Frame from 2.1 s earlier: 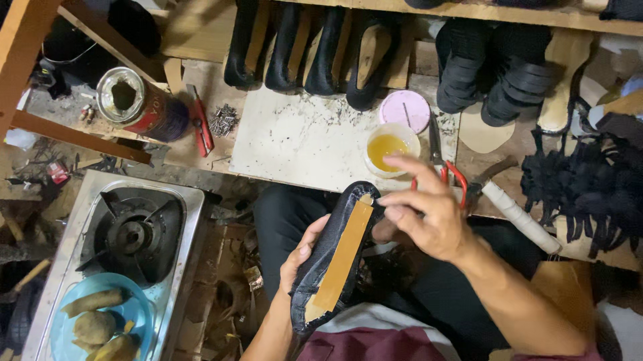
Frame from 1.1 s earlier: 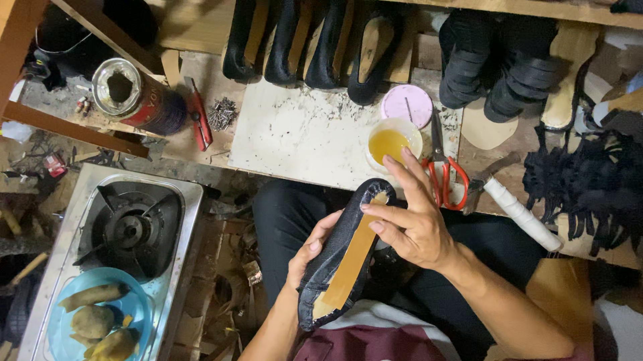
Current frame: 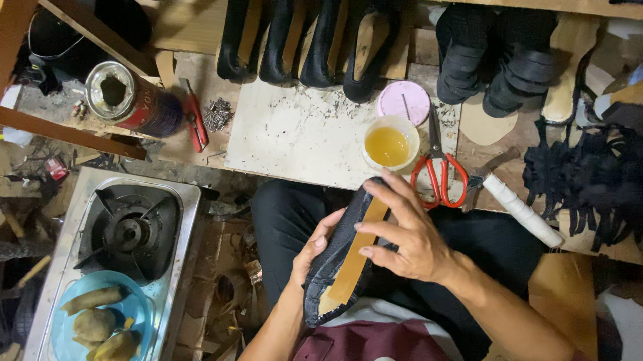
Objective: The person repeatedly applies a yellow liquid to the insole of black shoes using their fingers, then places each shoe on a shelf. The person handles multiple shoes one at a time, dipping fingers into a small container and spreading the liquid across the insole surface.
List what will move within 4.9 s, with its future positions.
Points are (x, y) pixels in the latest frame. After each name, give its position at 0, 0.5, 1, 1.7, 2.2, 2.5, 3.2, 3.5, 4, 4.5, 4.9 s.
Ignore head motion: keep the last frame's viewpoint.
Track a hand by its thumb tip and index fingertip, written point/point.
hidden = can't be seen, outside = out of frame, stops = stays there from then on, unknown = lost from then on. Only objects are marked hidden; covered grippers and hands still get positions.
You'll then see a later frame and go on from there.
left hand: (322, 240)/(346, 210) (319, 240)/(345, 208) (318, 241)/(343, 209) (311, 240)/(336, 210) (308, 239)/(333, 209) (311, 238)/(336, 208) (312, 236)/(335, 207) (316, 234)/(339, 206) (318, 231)/(339, 202) stops
right hand: (363, 250)/(360, 226) (373, 232)/(370, 205) (370, 234)/(368, 209) (373, 166)/(385, 148) (365, 165)/(384, 155) (368, 170)/(385, 155) (384, 156)/(400, 154) (390, 163)/(404, 163) (369, 243)/(366, 222) (350, 263)/(346, 243) (345, 268)/(341, 251)

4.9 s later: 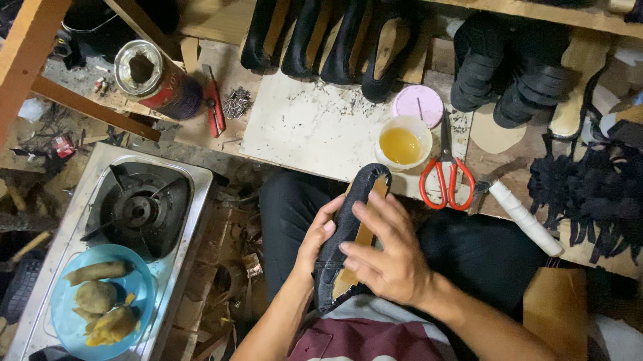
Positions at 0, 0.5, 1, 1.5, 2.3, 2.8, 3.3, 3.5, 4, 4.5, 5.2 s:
black shoe on wooden last: (351, 239) (342, 238) (349, 229) (356, 225) (356, 231) (324, 210) (328, 242) (313, 232) (316, 234) (331, 241) (344, 246)
left hand: (329, 224)/(346, 198) (321, 223)/(338, 198) (326, 213)/(342, 191) (333, 209)/(350, 186) (334, 216)/(348, 193) (299, 238)/(277, 176) (270, 231)/(323, 223) (273, 239)/(314, 213) (286, 228)/(319, 203) (299, 242)/(334, 211) (318, 243)/(348, 209)
right hand: (350, 260)/(347, 243) (389, 172)/(403, 146) (399, 207)/(401, 204) (355, 255)/(348, 229) (368, 238)/(360, 221) (370, 274)/(374, 204) (382, 216)/(362, 172) (386, 159)/(390, 129) (382, 179)/(396, 141) (405, 179)/(412, 182) (369, 210)/(361, 185)

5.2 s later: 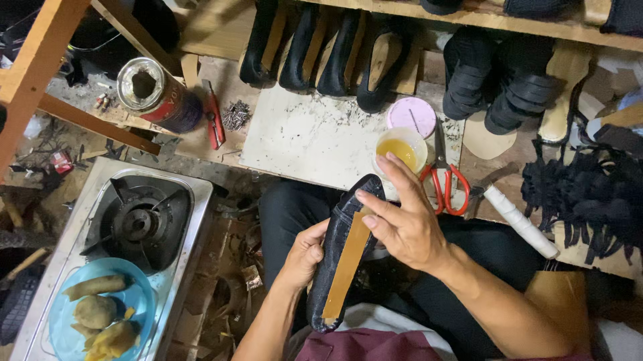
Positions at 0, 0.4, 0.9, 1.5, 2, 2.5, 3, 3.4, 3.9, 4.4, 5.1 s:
black shoe on wooden last: (344, 254) (346, 254) (346, 256) (330, 246) (327, 248) (344, 248) (347, 251) (347, 252) (352, 249) (350, 252) (345, 254)
left hand: (318, 251)/(347, 217) (320, 253)/(348, 219) (316, 256)/(349, 221) (296, 238)/(333, 215) (295, 238)/(330, 218) (319, 236)/(346, 212) (323, 239)/(349, 215) (324, 235)/(353, 218) (329, 232)/(353, 214) (329, 236)/(352, 217) (322, 238)/(347, 223)
right hand: (368, 216)/(359, 193) (369, 215)/(360, 200) (390, 200)/(384, 183) (386, 183)/(388, 165) (388, 171)/(405, 169) (365, 240)/(357, 209) (359, 226)/(349, 201) (357, 241)/(346, 225) (361, 243)/(355, 226) (372, 226)/(369, 209) (393, 185)/(401, 171)

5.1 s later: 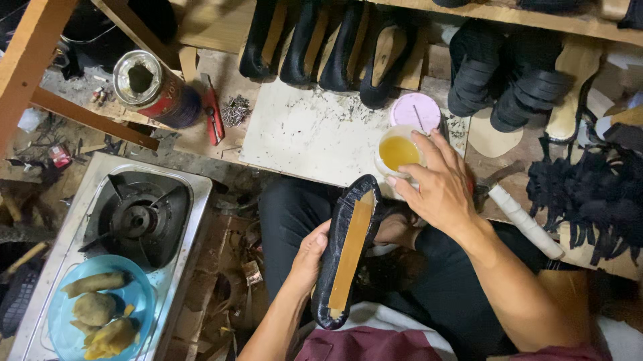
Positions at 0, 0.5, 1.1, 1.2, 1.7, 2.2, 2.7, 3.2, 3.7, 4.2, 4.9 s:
left hand: (323, 236)/(348, 220) (332, 236)/(355, 224) (313, 230)/(344, 219) (311, 231)/(344, 220) (311, 230)/(345, 217) (317, 231)/(353, 217) (320, 234)/(356, 219) (319, 230)/(349, 218) (319, 227)/(347, 217) (328, 229)/(355, 222) (311, 224)/(343, 213)
right hand: (396, 183)/(403, 169) (398, 189)/(403, 179) (382, 176)/(394, 146) (382, 181)/(395, 164) (411, 167)/(416, 179) (386, 214)/(378, 188) (383, 216)/(372, 193) (370, 232)/(367, 214) (393, 181)/(403, 171) (384, 205)/(388, 199) (387, 228)/(388, 203)

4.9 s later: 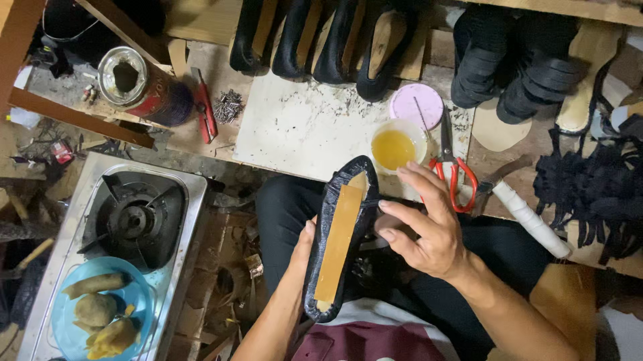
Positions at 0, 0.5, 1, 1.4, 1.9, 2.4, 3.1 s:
black shoe on wooden last: (340, 240) (333, 244) (342, 243) (347, 222) (348, 217) (347, 217) (374, 143)
left hand: (308, 223)/(342, 209) (298, 230)/(334, 211) (309, 234)/(347, 212) (311, 207)/(344, 197) (313, 197)/(350, 197) (311, 200)/(347, 189) (344, 144)/(341, 114)
right hand: (385, 229)/(385, 203) (389, 164)/(392, 128) (370, 230)/(360, 197) (360, 261)/(348, 230) (368, 279)/(360, 254) (358, 256)/(353, 214) (387, 229)/(432, 170)

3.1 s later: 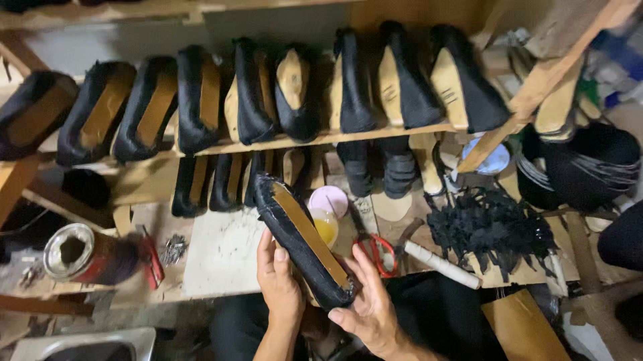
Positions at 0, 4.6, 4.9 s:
black shoe on wooden last: hidden outside (441, 149)
left hand: (279, 250)/(273, 227) (273, 229)/(273, 221) (294, 242)/(288, 222)
right hand: (335, 313)/(357, 249) outside (453, 224)/(494, 168)

